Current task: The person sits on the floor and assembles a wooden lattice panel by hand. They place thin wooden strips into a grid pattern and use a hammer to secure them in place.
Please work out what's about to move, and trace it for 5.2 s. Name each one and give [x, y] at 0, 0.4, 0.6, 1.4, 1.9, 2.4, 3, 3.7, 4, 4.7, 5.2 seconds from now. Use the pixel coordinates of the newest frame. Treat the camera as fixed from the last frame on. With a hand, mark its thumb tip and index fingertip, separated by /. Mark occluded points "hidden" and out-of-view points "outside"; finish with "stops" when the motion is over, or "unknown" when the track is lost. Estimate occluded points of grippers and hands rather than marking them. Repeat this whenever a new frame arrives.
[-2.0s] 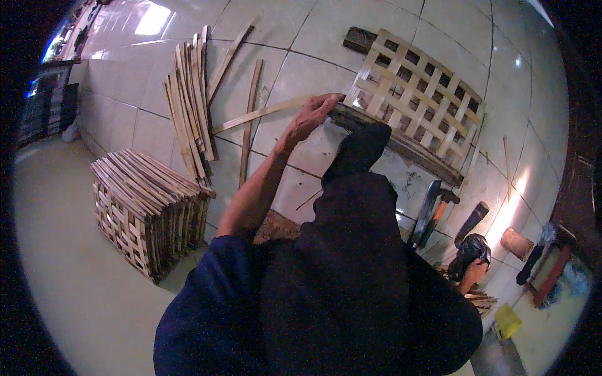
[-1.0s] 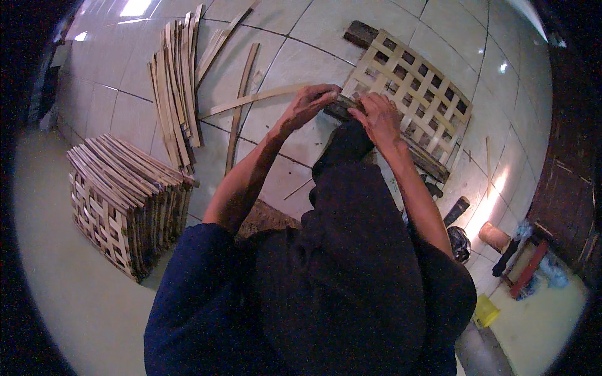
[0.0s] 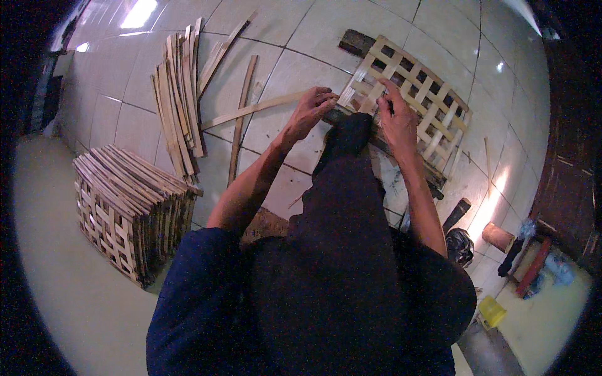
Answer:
claw hammer with orange and black handle: [437, 195] [437, 195] [437, 195] [436, 204] [381, 128] [367, 120] [367, 121] [359, 118] [361, 109] [411, 214] [398, 219]
left hand: [332, 100]/[331, 90] [358, 135]/[363, 115] [349, 140]/[354, 129] [333, 107]/[334, 102] [335, 107]/[336, 102] [335, 109]/[336, 103] [329, 100]/[333, 97] [331, 99]/[334, 104] [328, 95]/[331, 98] [350, 92]/[342, 91] [350, 82]/[339, 85]
right hand: [379, 100]/[379, 94] [366, 128]/[370, 125] [359, 141]/[360, 136] [425, 210]/[423, 208] [374, 142]/[377, 136] [363, 133]/[365, 129] [364, 139]/[365, 127] [367, 133]/[366, 115] [366, 127]/[366, 114] [398, 222]/[401, 220] [388, 234]/[394, 235]

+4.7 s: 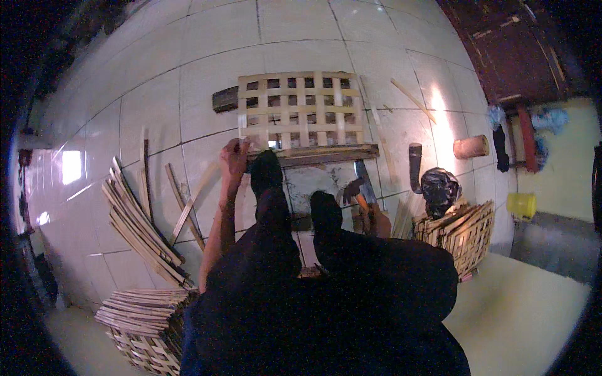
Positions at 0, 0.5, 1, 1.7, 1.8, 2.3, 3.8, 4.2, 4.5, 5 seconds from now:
woven bamboo lattice panel: [300, 114] [300, 114] [300, 114] [300, 114] [300, 114] [300, 114] [308, 102] outside [261, 36] [228, 82]
machete with dark handle: [366, 186] [366, 186] [372, 194] [348, 185] [347, 185] [343, 188] [329, 179] [396, 166] stops
left hand: [248, 142]/[244, 145] [245, 133]/[241, 140] [297, 145]/[295, 127] [309, 147]/[313, 129] [310, 147]/[314, 129] [311, 152]/[315, 137] [328, 135]/[329, 121] [302, 26]/outside [253, 74]/[253, 64] [236, 109]/[238, 104]
right hand: [363, 210]/[367, 207] [368, 223]/[374, 220] [380, 226]/[385, 223] [358, 218]/[355, 208] [359, 219]/[356, 208] [350, 220]/[352, 207] [312, 176]/[314, 155] [331, 177]/[338, 153] [361, 185]/[372, 160] [335, 161]/[336, 142]

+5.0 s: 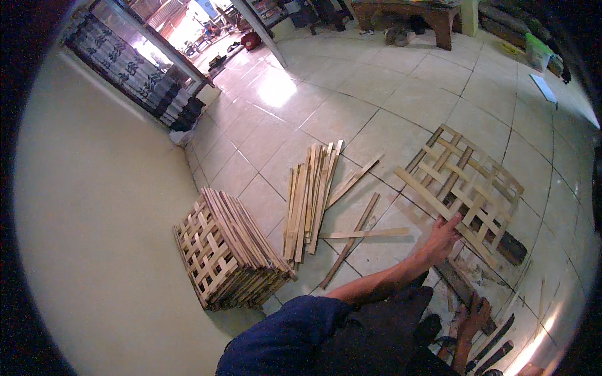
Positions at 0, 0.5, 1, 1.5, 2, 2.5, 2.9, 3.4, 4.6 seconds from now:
woven bamboo lattice panel: [463, 188] [470, 204] [472, 234] [472, 246] stops
claw hammer with orange and black handle: [444, 351] [444, 351] [444, 351] [444, 351] [444, 351] [449, 353] [481, 328] [488, 310] [474, 312]
left hand: [456, 215]/[457, 211] [462, 236]/[459, 230] [454, 262]/[457, 268] [446, 285]/[460, 273] [452, 279]/[468, 273] [459, 285]/[471, 276] [460, 284]/[472, 275] [460, 284]/[472, 275] [431, 265]/[441, 250]
right hand: [465, 307]/[479, 295] [484, 285]/[489, 276] [493, 292]/[495, 289] [477, 312]/[490, 308] [461, 335]/[478, 331] [441, 354]/[445, 351] [473, 331]/[466, 329] [481, 314]/[481, 313] [471, 314]/[457, 315]

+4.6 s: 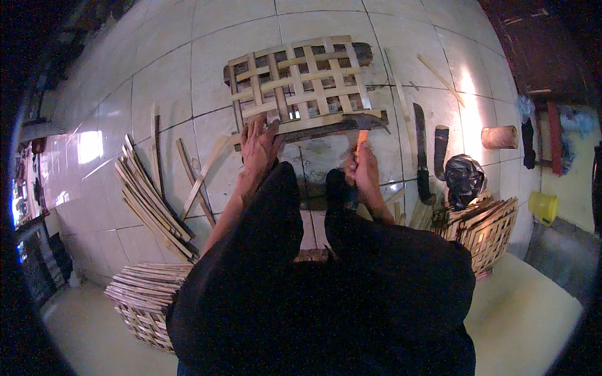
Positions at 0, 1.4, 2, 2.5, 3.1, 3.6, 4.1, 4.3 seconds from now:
woven bamboo lattice panel: [299, 86] [302, 83] [306, 80] [304, 84] [302, 84] [311, 72] stops
claw hammer with orange and black handle: [362, 138] [337, 130] [339, 130] [320, 136] [330, 138] [328, 124] [325, 134] [320, 139]
left hand: [278, 139]/[273, 119] [288, 133]/[284, 124] [298, 134]/[296, 119] [289, 138]/[286, 127] [289, 137]/[287, 126] [304, 125]/[303, 112] [269, 130]/[263, 116] [272, 136]/[269, 120]
right hand: [364, 141]/[352, 154] [341, 133]/[342, 130] [336, 139]/[333, 147] [329, 140]/[325, 146] [315, 145]/[320, 140] [326, 131]/[327, 131] [326, 141]/[322, 153] [322, 143]/[315, 157]

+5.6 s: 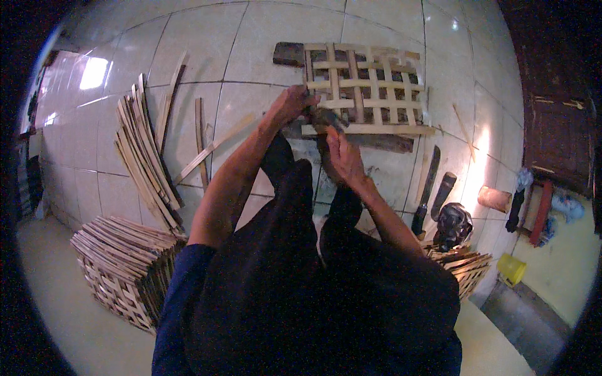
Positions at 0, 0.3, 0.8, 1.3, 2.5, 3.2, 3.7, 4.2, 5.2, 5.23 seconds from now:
woven bamboo lattice panel: [365, 89] [363, 89] [362, 91] [362, 91] [363, 74] [375, 48] [345, 99] [342, 94] [355, 87] [355, 88]
claw hammer with orange and black handle: [331, 128] [357, 161] [328, 144] [329, 137] [403, 203] [409, 205] stops
left hand: [318, 102]/[311, 100] [318, 99]/[312, 97] [316, 99]/[308, 100] [314, 99]/[308, 97] [301, 62]/[304, 67] [278, 34]/[283, 30] [272, 93]/[286, 82] [288, 72]/[292, 72] [266, 57]/[267, 55] [258, 55]/[259, 53]
right hand: [330, 142]/[332, 140] [350, 163]/[344, 168] [329, 151]/[326, 149] [326, 146]/[327, 138] [396, 201]/[402, 204] [445, 88]/[450, 80] [410, 140]/[408, 131] [407, 113]/[409, 112] [432, 110]/[425, 109] [433, 110]/[426, 110]

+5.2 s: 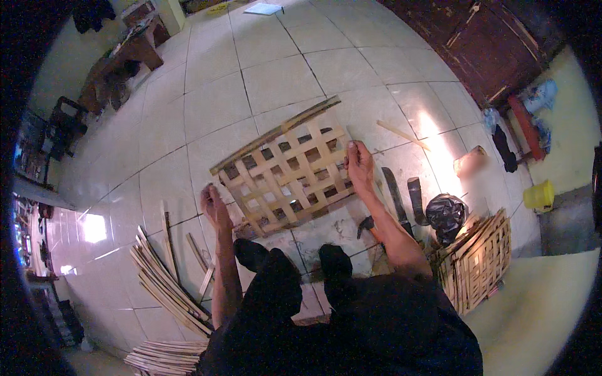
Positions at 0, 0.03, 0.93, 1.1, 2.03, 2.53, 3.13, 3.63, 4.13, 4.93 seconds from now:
woven bamboo lattice panel: [285, 169] [284, 170] [283, 172] [286, 160] [293, 188] [296, 188] [270, 170] [281, 181] [284, 185] [287, 160]
left hand: [214, 183]/[216, 180] [208, 185]/[209, 182] [225, 122]/[231, 123] [223, 119]/[230, 117] [249, 139]/[251, 150] [261, 138]/[260, 146] [197, 146]/[207, 148] [216, 189]/[231, 183] [221, 197]/[222, 190] [233, 207]/[234, 199]
right hand: [350, 145]/[347, 148] [350, 145]/[347, 149] [375, 114]/[372, 107] [360, 128]/[354, 123] [327, 161]/[327, 155] [287, 167]/[287, 161] [338, 175]/[340, 167] [341, 155]/[338, 150] [342, 156]/[341, 156] [347, 136]/[346, 132]

